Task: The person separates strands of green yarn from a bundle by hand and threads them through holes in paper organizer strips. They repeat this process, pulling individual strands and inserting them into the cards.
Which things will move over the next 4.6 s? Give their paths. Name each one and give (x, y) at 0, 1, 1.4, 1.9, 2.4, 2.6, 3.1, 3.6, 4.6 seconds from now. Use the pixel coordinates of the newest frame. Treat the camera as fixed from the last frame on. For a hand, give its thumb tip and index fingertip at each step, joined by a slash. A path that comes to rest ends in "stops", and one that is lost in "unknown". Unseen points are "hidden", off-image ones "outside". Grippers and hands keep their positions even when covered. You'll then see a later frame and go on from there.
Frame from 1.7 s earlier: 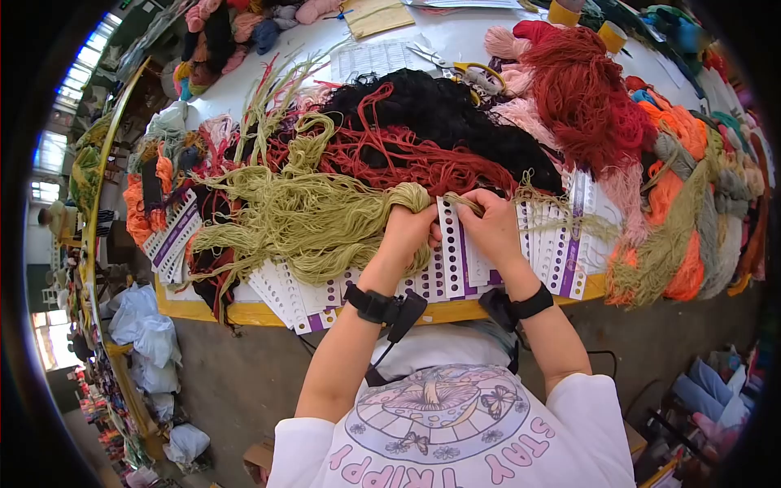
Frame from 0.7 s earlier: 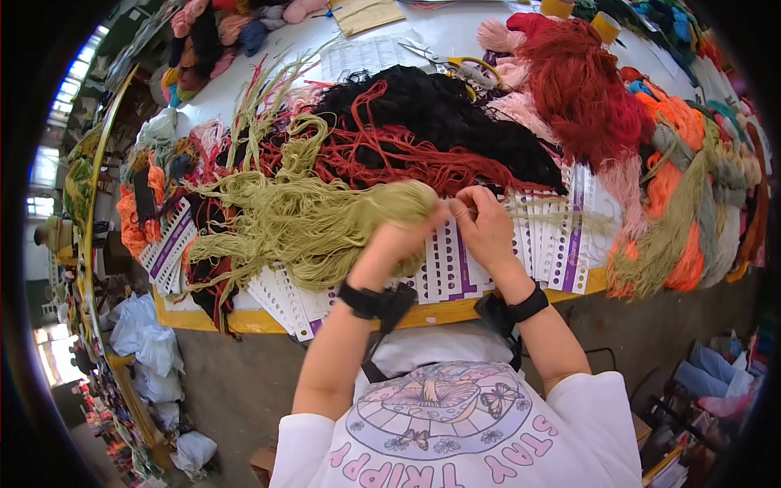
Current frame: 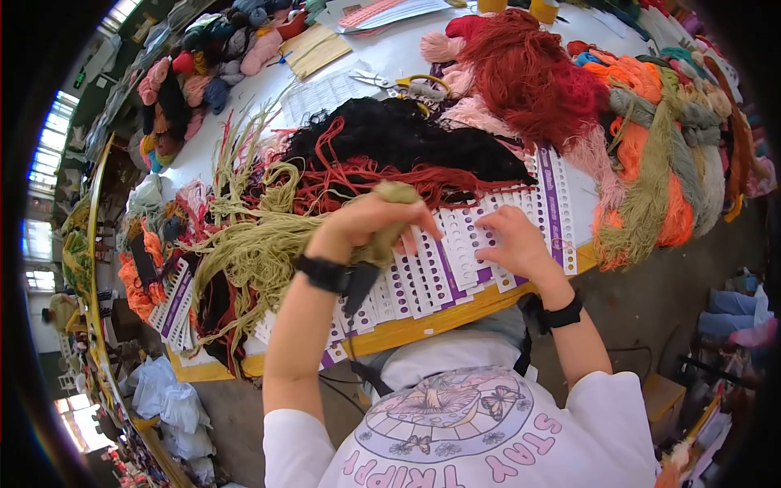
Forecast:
green yarn bundle: (287, 242) (285, 272) (285, 271) (282, 269) (278, 271) (279, 271) (279, 271) (272, 265) (317, 243)
green yarn strand: hidden hidden hidden hidden hidden hidden (401, 221) (632, 211) (523, 202)
left hand: (424, 210)/(431, 222) (359, 218)/(407, 214) (361, 222)/(410, 214) (354, 224)/(402, 214) (363, 230)/(387, 221) (377, 234)/(388, 225) (357, 229)/(369, 222) (183, 266)/(187, 266) (425, 212)/(424, 217)
right hand: (487, 253)/(484, 222) (417, 229)/(409, 231) (398, 241)/(396, 240) (409, 230)/(403, 240) (409, 239)/(402, 237) (405, 240)/(400, 237) (413, 221)/(404, 222) (675, 176)/(671, 180) (448, 206)/(450, 203)

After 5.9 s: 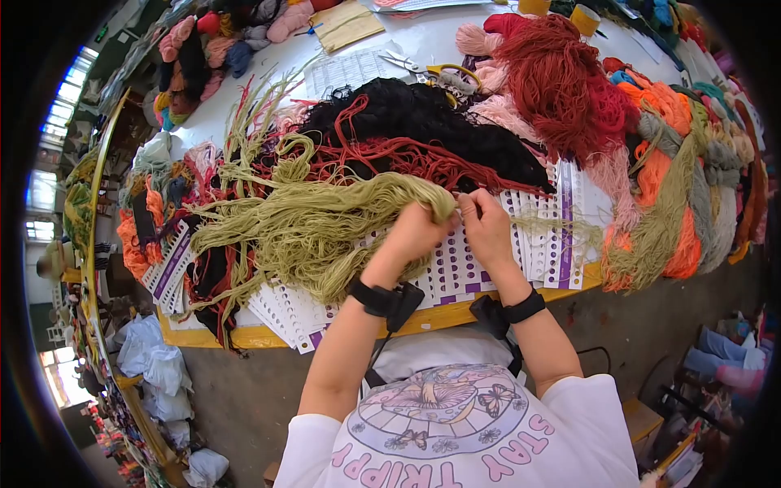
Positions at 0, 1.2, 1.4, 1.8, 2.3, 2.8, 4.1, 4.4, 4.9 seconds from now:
green yarn bundle: (320, 226) (289, 237) (290, 238) (290, 237) (289, 239) (291, 238) (336, 212) stops
left hand: (456, 214)/(452, 202) (396, 212)/(412, 204) (390, 208)/(404, 203) (394, 206)/(405, 206) (390, 208)/(402, 210) (389, 207)/(403, 209) (456, 212)/(450, 213) (455, 205)/(447, 202) (456, 213)/(450, 214)
right hand: (456, 205)/(464, 202) (418, 225)/(411, 220) (426, 223)/(417, 219) (429, 217)/(416, 216) (420, 224)/(412, 220) (406, 230)/(403, 221) (482, 202)/(478, 205) (478, 201)/(472, 204) (483, 188)/(478, 191)

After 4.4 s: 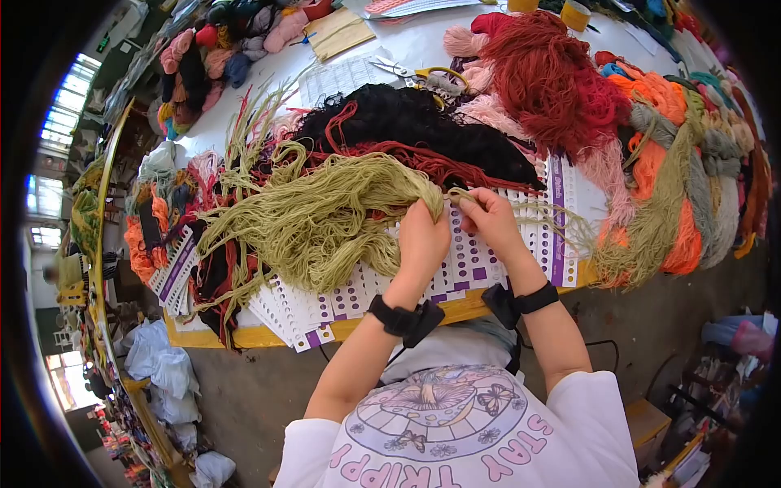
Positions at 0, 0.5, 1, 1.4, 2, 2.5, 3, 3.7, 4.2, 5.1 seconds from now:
green yarn bundle: (327, 215) (325, 215) (326, 213) (327, 215) (302, 214) (292, 209) (301, 225) (304, 225) (302, 228) (325, 222)
green yarn strand: (539, 213) (542, 213) (543, 212) (542, 210) (524, 230) hidden hidden hidden hidden hidden
green yarn strand: hidden hidden hidden hidden hidden hidden hidden hidden (429, 210) (495, 208)
left hand: (441, 204)/(434, 202) (443, 212)/(438, 213) (448, 201)/(451, 204) (427, 193)/(431, 196) (391, 177)/(388, 186) (358, 181)/(380, 179) (399, 190)/(435, 204) (399, 201)/(429, 196) (389, 200)/(428, 197) (257, 200)/(252, 189)
right hand: (463, 200)/(458, 203) (468, 186)/(464, 190) (463, 202)/(462, 195) (465, 205)/(469, 199) (453, 219)/(467, 184) (426, 217)/(429, 208) (424, 218)/(418, 213) (422, 212)/(416, 220) (442, 202)/(425, 210) (602, 201)/(601, 198)

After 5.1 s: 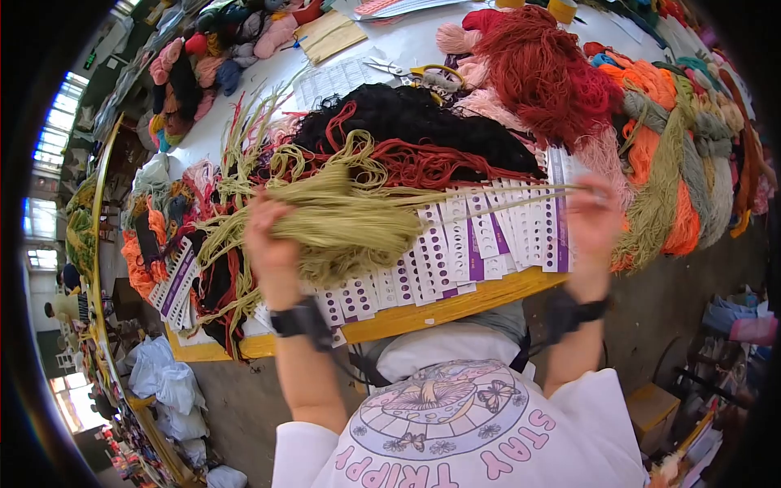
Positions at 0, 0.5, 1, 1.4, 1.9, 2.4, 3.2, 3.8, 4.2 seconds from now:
green yarn bundle: (332, 222) (340, 204) (343, 207) (348, 206) (347, 205) (344, 206) (351, 203) (317, 211) (317, 209)
green yarn strand: (500, 199) (562, 198) (561, 194) (562, 198) (564, 200) (565, 204) (559, 206) hidden hidden
left hand: (260, 204)/(255, 193) (461, 191)/(463, 191) (471, 193)/(471, 195) (464, 205)/(460, 210) (469, 191)/(473, 197) (448, 183)/(451, 184) (475, 211)/(472, 211) (245, 162)/(247, 161) (398, 175)/(433, 175)
right hand: (604, 186)/(603, 183) (494, 196)/(483, 186) (488, 183)/(482, 189) (487, 176)/(483, 179) (486, 188)/(486, 185) (484, 195)/(487, 192) (485, 193)/(479, 173) (480, 214)/(479, 171) (438, 210)/(433, 202)

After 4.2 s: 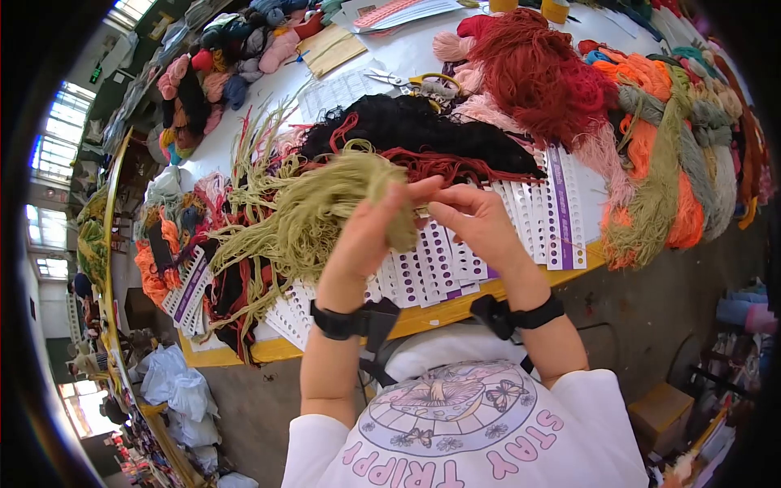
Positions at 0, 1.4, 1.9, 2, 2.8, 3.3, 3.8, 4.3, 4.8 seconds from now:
left hand: (392, 180)/(428, 178) (402, 189)/(439, 191) (393, 188)/(437, 191) (392, 187)/(438, 193) (390, 189)/(429, 196) (390, 192)/(427, 197) (388, 191)/(425, 196) (420, 207)/(429, 193) (308, 199)/(322, 183)
right hand: (433, 211)/(429, 204) (434, 208)/(431, 209) (432, 217)/(428, 213) (431, 221)/(427, 213) (450, 206)/(443, 205) (437, 207)/(430, 207) (438, 216)/(433, 207) (436, 219)/(431, 213) (509, 195)/(497, 198)

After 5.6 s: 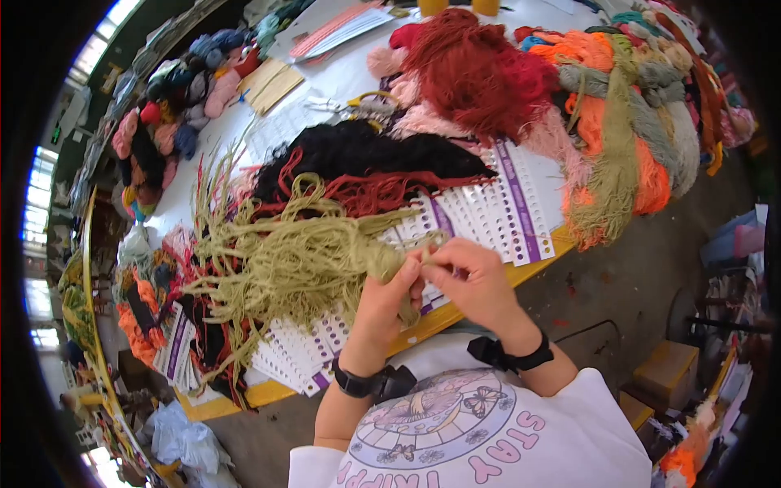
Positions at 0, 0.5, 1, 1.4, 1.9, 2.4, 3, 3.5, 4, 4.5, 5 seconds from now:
green yarn bundle: (305, 262) (288, 265) (277, 272) (258, 276) (251, 295) (277, 259) (305, 253) (303, 253) (303, 254) (300, 254) (307, 251)
green yarn strand: (427, 244) (419, 246) (414, 252) (431, 225) (540, 236) (534, 220) (537, 224) (535, 225) (533, 222) (528, 223) (538, 225)
left hand: (410, 259)/(423, 253) (407, 259)/(415, 256) (406, 257)/(410, 253) (262, 258)/(275, 232) (126, 322)/(126, 314) (360, 192)/(380, 194) (436, 202)/(437, 203) (433, 201)/(427, 207) (432, 203)/(436, 207) (403, 200)/(412, 199) (438, 213)/(438, 213)
right hand: (431, 270)/(428, 264) (430, 257)/(430, 255) (418, 267)/(416, 259) (505, 191)/(489, 186) (683, 200)/(684, 213) (464, 171)/(444, 184) (452, 192)/(450, 195) (466, 187)/(464, 191) (445, 205)/(444, 198) (442, 206)/(445, 201) (442, 188)/(443, 195)

